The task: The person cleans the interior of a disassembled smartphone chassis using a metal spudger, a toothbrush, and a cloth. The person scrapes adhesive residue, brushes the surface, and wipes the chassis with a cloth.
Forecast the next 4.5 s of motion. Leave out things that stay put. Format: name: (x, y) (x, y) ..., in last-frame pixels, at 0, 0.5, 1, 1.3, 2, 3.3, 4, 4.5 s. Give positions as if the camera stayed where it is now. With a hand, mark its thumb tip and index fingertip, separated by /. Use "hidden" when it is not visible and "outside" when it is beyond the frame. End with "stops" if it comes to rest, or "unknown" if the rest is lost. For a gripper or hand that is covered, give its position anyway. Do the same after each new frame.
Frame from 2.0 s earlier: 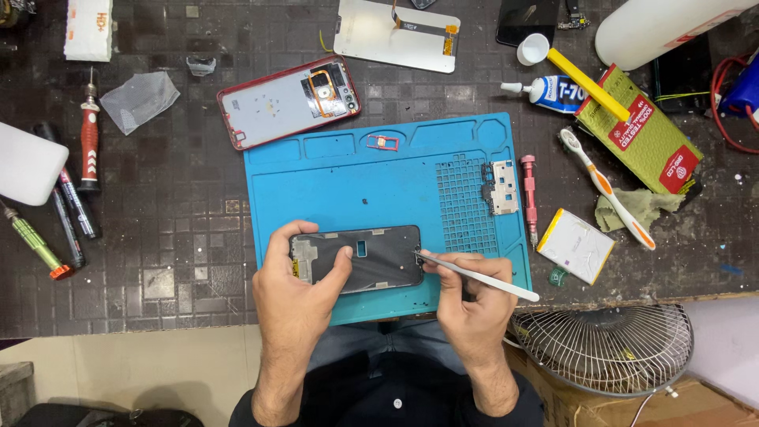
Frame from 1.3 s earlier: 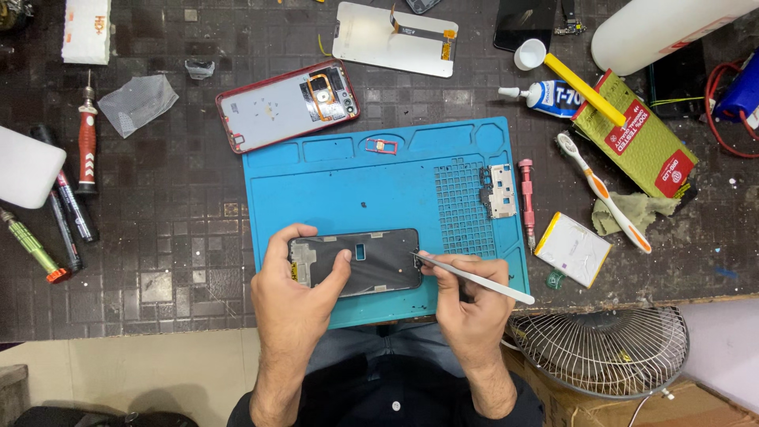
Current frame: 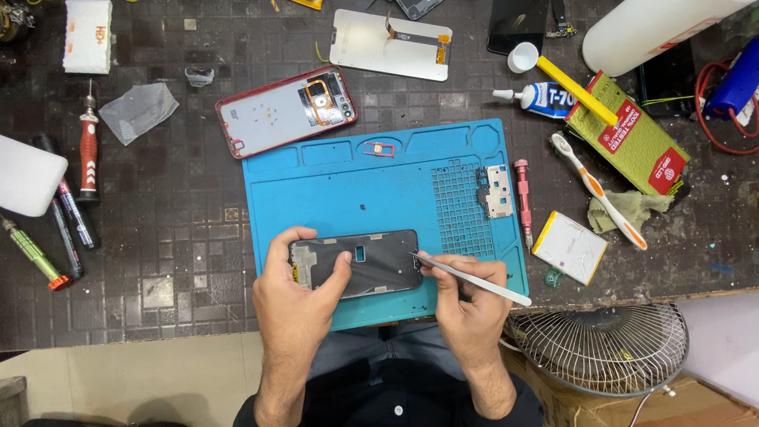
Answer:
black smartphone chassis: (355, 264) (355, 265) (357, 264) (356, 267) (358, 270) (399, 357) (397, 282) (400, 274)
metal tweezers: (472, 279) (473, 272) (483, 272) (496, 259) (624, 249) (667, 219) stops
left hand: (347, 256)/(315, 238) (347, 256)/(313, 235) (348, 256)/(313, 237) (344, 259)/(308, 239) (336, 255)/(311, 237) (383, 300)/(411, 303) (372, 267)/(396, 249) (391, 257)/(396, 242)
right hand: (438, 267)/(455, 265) (437, 265)/(452, 263) (446, 265)/(461, 257) (468, 271)/(464, 258) (610, 259)/(638, 233) (413, 331)/(424, 300) (427, 276)/(438, 270) (434, 248)/(446, 240)

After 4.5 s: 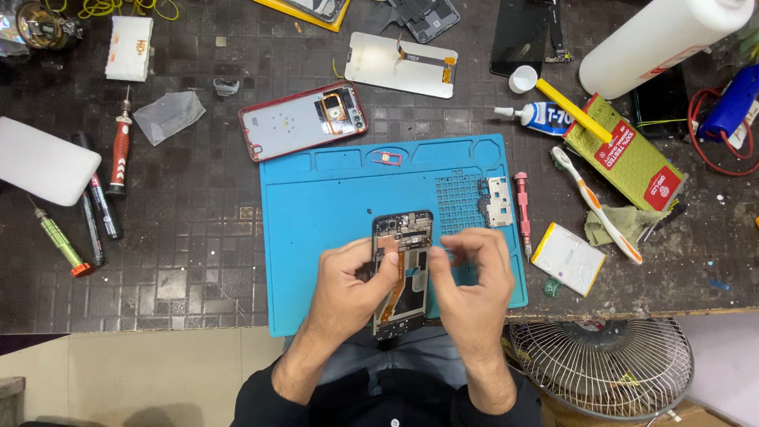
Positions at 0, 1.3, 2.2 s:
left hand: (394, 257)/(399, 244) (397, 272)/(404, 255) (399, 281)/(405, 260)
right hand: (434, 250)/(446, 242) (414, 243)/(418, 244) (417, 253)/(422, 253)

